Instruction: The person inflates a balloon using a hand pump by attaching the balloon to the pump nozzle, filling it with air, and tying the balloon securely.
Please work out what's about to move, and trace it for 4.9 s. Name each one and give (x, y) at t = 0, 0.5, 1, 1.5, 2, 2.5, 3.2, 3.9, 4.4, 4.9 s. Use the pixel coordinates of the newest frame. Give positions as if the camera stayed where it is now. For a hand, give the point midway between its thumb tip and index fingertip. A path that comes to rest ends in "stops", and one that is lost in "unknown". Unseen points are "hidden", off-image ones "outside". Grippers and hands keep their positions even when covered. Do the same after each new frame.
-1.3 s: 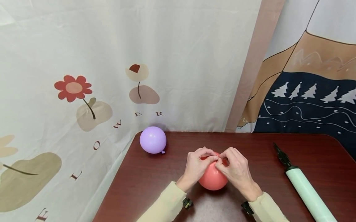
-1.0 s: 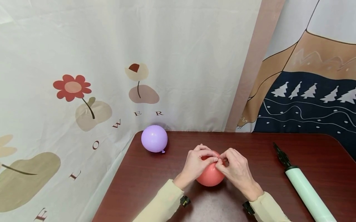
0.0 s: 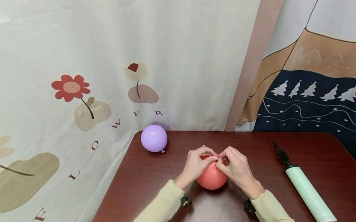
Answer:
red balloon: (212, 172) (209, 166) (206, 155) (213, 172) (212, 176) (210, 175) (206, 168) (206, 172) (202, 170) (201, 171)
right hand: (216, 160) (217, 159) (218, 158) (216, 160) (215, 162) (214, 162) (210, 157) (212, 158) (215, 156) (210, 155)

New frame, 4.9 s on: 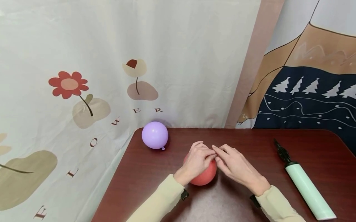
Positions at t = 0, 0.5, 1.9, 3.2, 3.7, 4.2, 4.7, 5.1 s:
red balloon: (201, 169) (193, 159) (198, 179) (203, 163) (204, 167) (205, 175) (207, 184) (207, 185)
left hand: (212, 156) (210, 159) (212, 171) (211, 154) (211, 158) (211, 158) (208, 159) (211, 161)
right hand: (210, 153) (215, 160) (224, 142) (211, 156) (213, 154) (210, 153) (208, 158) (212, 161)

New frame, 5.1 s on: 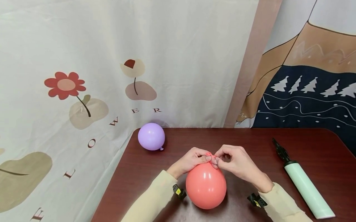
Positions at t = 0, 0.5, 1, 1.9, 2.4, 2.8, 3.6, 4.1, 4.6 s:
red balloon: (206, 186) (206, 187) (205, 187) (207, 186) (209, 186) (215, 177) (214, 179) (212, 176) (219, 169)
left hand: (210, 161) (210, 163) (207, 163) (209, 163) (213, 162) (214, 154) (214, 154) (213, 160) (212, 161)
right hand: (211, 161) (212, 162) (209, 162) (211, 163) (215, 166) (218, 158) (218, 153) stops

